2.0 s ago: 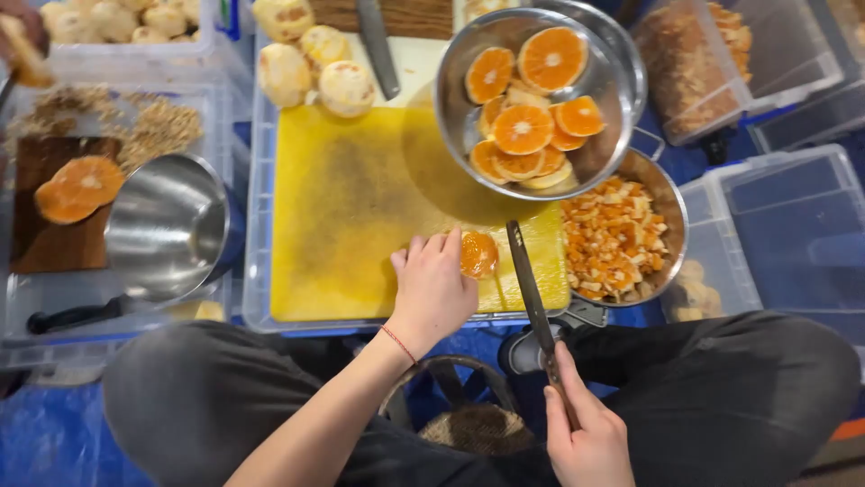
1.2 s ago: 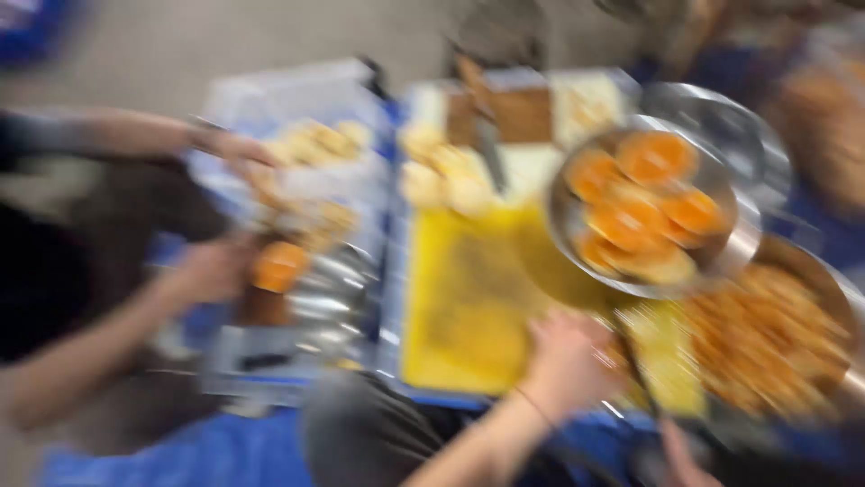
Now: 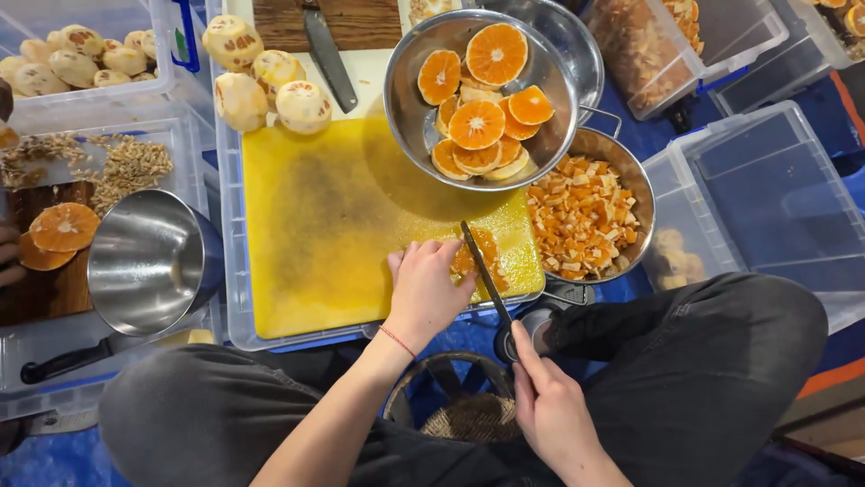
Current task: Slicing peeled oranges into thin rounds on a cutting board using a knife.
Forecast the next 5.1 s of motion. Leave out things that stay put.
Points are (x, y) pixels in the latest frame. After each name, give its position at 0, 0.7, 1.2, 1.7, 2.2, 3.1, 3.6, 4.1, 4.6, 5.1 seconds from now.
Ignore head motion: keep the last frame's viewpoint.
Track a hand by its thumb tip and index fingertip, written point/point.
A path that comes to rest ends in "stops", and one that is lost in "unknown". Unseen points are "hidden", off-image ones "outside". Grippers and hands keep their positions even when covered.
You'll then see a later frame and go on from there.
long dark-bladed knife: (497, 300) (502, 291) (493, 307) (494, 299) (581, 251) (589, 251) (591, 251) (594, 251) (488, 315) (468, 312)
small orange slice: (474, 258) (478, 257) (482, 257) (483, 259) (559, 243) hidden hidden hidden hidden hidden
orange end slice with pale pith: (476, 123) (476, 123) (476, 123) (476, 123) (476, 123) (492, 123) (478, 130) (457, 144) (372, 249) (370, 249)
left hand: (472, 274)/(462, 246) (467, 275)/(459, 269) (462, 276)/(463, 266) (449, 278)/(447, 245) (398, 250)/(387, 236) (501, 155)/(478, 123) (470, 106)/(466, 110) (452, 151)/(451, 147) (325, 256)/(323, 251) (357, 251)/(358, 239)
right hand: (518, 373)/(517, 324) (524, 370)/(524, 323) (519, 389)/(519, 342) (515, 377)/(517, 329) (604, 304)/(601, 263) (592, 308)/(605, 270) unknown

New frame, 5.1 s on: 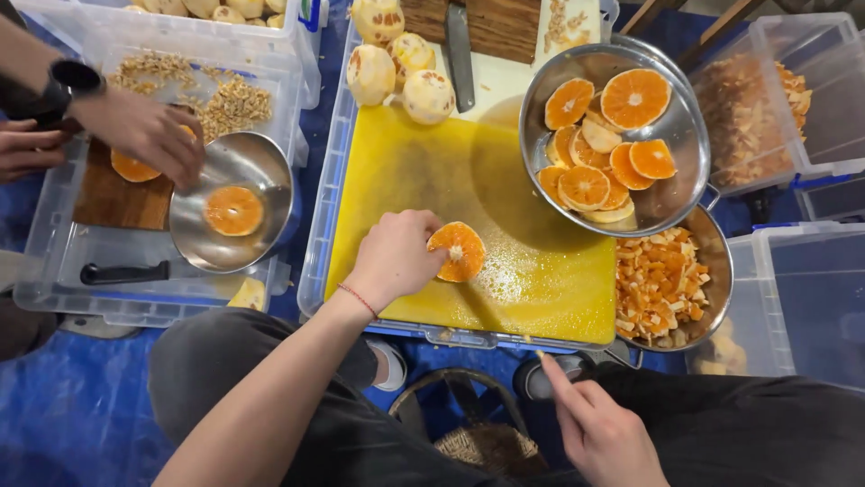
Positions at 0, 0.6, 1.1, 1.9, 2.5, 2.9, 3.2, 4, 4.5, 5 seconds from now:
long dark-bladed knife: (530, 344) (509, 368) (545, 360) (568, 353) (564, 325) (544, 305) (542, 337) (525, 310) (595, 372) (578, 344)
orange end slice with pale pith: (456, 252) (460, 259) (461, 216) (530, 279) (529, 283) (533, 283) (533, 281) (533, 283) (570, 283) (548, 287)
left hand: (441, 249)/(442, 238) (457, 258)/(444, 243) (454, 224)/(446, 222) (533, 302)/(521, 271) (532, 306)/(525, 268) (529, 300)/(516, 281) (518, 292)/(499, 298) (501, 294)/(501, 305) (579, 303)/(565, 262) (560, 308)/(554, 268)
right hand: (561, 406)/(544, 361) (585, 425)/(554, 390) (628, 386)/(589, 369) (595, 444)/(602, 401) (573, 410)/(582, 367) (549, 386)/(561, 339) (550, 429)/(565, 383) (535, 398)/(545, 352) (603, 464)/(617, 415) (579, 431)/(596, 385)

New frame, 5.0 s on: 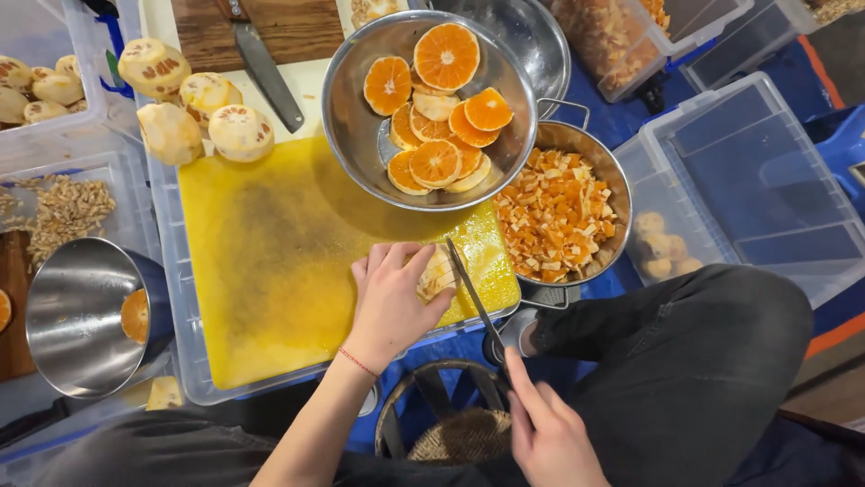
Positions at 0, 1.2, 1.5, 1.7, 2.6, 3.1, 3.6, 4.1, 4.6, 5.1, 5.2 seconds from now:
long dark-bladed knife: (484, 315) (469, 321) (446, 290) (457, 312) (452, 318) (495, 284) (564, 254) (566, 251) (565, 250) (624, 231) (614, 221)
orange end slice with pale pith: (437, 272) (439, 269) (437, 270) (437, 271) (438, 269) (494, 238) hidden hidden hidden hidden hidden
thin round orange slice: (435, 164) (435, 164) (435, 164) (435, 164) (435, 164) (435, 164) (445, 159) (434, 154) (430, 144) (446, 138) (451, 151)
left hand: (450, 290)/(433, 253) (433, 296)/(421, 258) (430, 295)/(420, 265) (429, 293)/(416, 262) (418, 295)/(411, 299) (335, 259)/(321, 233) (463, 184)/(428, 156) (465, 191)/(423, 148) (454, 179)/(427, 141) (450, 137)/(429, 150) (461, 154)/(443, 152)
right hand: (510, 399)/(509, 349) (502, 411)/(501, 361) (473, 370)/(470, 321) (487, 391)/(483, 340) (483, 398)/(478, 349) (523, 347)/(522, 304) (573, 313)/(576, 269) (578, 311)/(577, 267) (575, 312)/(574, 270) (609, 275)/(626, 238) (601, 264)/(608, 230)

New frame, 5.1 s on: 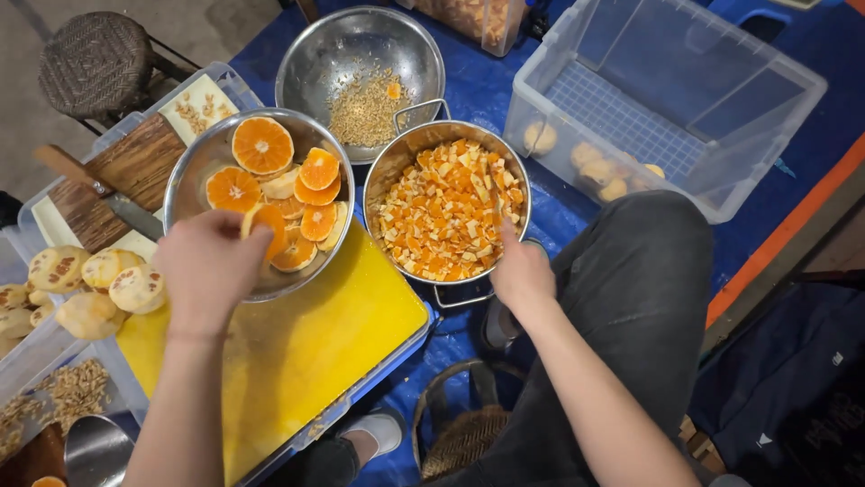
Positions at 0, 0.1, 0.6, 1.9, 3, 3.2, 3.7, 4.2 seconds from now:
long dark-bladed knife: (496, 210) (487, 203) (443, 254) (372, 382) (342, 368) (356, 374) (390, 376) (414, 353)
thin round orange slice: (265, 230) (255, 250) (320, 348) (322, 348) (325, 344) (323, 346) (323, 345) (336, 335)
left hand: (258, 233)/(241, 256) (247, 258)/(237, 261) (311, 353)/(290, 336) (327, 372)/(305, 351) (315, 374)/(309, 357) (320, 377)/(305, 353) (308, 373)/(297, 339) (345, 347)/(327, 329)
right hand: (498, 257)/(505, 213) (489, 249)/(491, 211) (466, 273)/(449, 248) (432, 442)/(404, 408) (400, 422)/(371, 382) (416, 434)/(389, 394) (443, 437)/(424, 394) (455, 406)/(437, 362)

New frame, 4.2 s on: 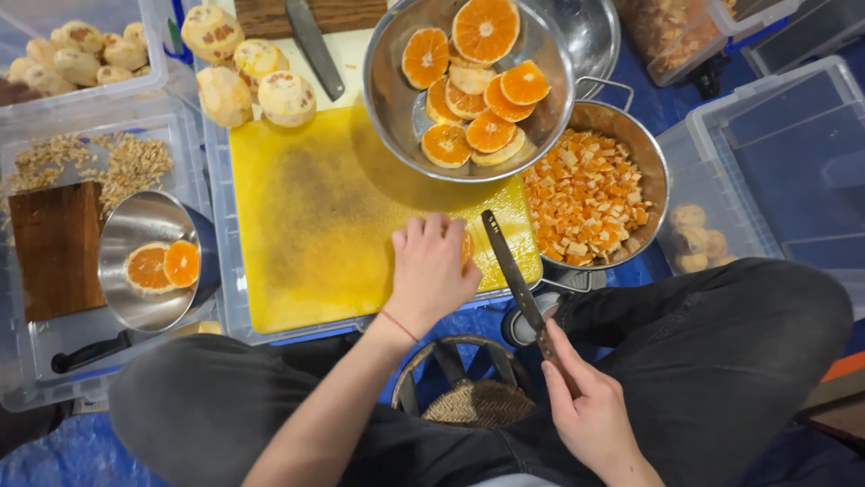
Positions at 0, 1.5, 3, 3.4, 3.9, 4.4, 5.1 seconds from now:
long dark-bladed knife: (526, 300) (476, 295) (465, 299) (510, 268) (575, 246) (595, 238) (580, 253)
thin round orange slice: (459, 246) (445, 243) (445, 240) (514, 224) hidden hidden hidden
large orange end slice: (485, 28) (485, 28) (485, 28) (485, 28) (485, 28) (500, 29) (491, 239)
left hand: (467, 261)/(454, 236) (444, 267)/(429, 235) (390, 262)/(378, 242) (352, 240)/(335, 227) (481, 144)/(477, 118) (506, 47)/(483, 23) (478, 223)/(478, 230)
right hand: (547, 366)/(548, 319) (517, 376)/(510, 331) (504, 381)/(495, 336) (527, 331)/(529, 287) (581, 291)/(587, 251) (598, 289)/(602, 249) (592, 309)/(594, 266)

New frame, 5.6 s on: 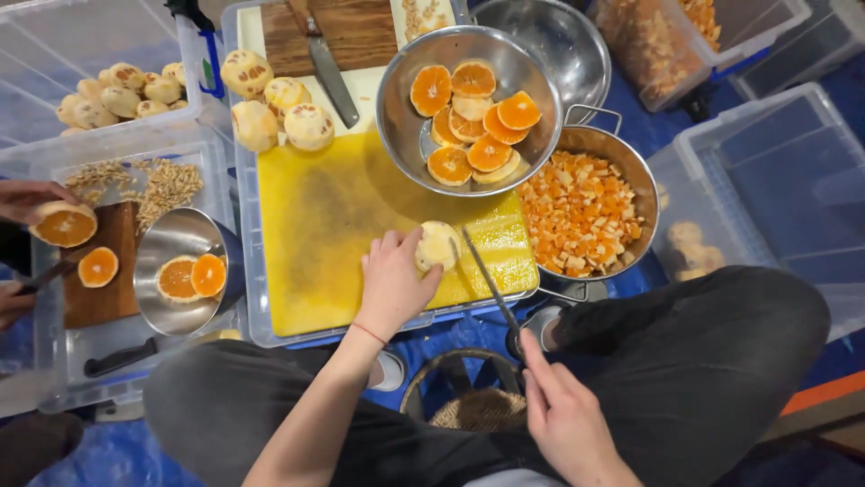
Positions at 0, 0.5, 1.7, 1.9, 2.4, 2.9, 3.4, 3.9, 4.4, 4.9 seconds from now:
long dark-bladed knife: (500, 303) (478, 285) (461, 287) (459, 300) (456, 297) (455, 299) (520, 287) (520, 302) (489, 272) (487, 277)
large orange end slice: (437, 246) (433, 248) (436, 245) (435, 245) (437, 245) (439, 247) (458, 236) (462, 253) stops
left hand: (438, 265)/(422, 231) (436, 265)/(422, 232) (425, 264)/(417, 267) (422, 263)/(415, 269) (418, 263)/(417, 270) (413, 263)/(412, 271) (484, 250)/(443, 237) (473, 270)/(450, 226) (465, 276)/(453, 236) (467, 267)/(450, 248)
right hand: (525, 379)/(523, 333) (494, 351)/(492, 308) (479, 352)/(476, 310) (485, 378)/(484, 333) (480, 373)/(479, 328) (479, 374)/(475, 327) (535, 358)/(534, 315) (544, 378)/(543, 333) (513, 336)/(504, 294) (502, 332)/(495, 287)

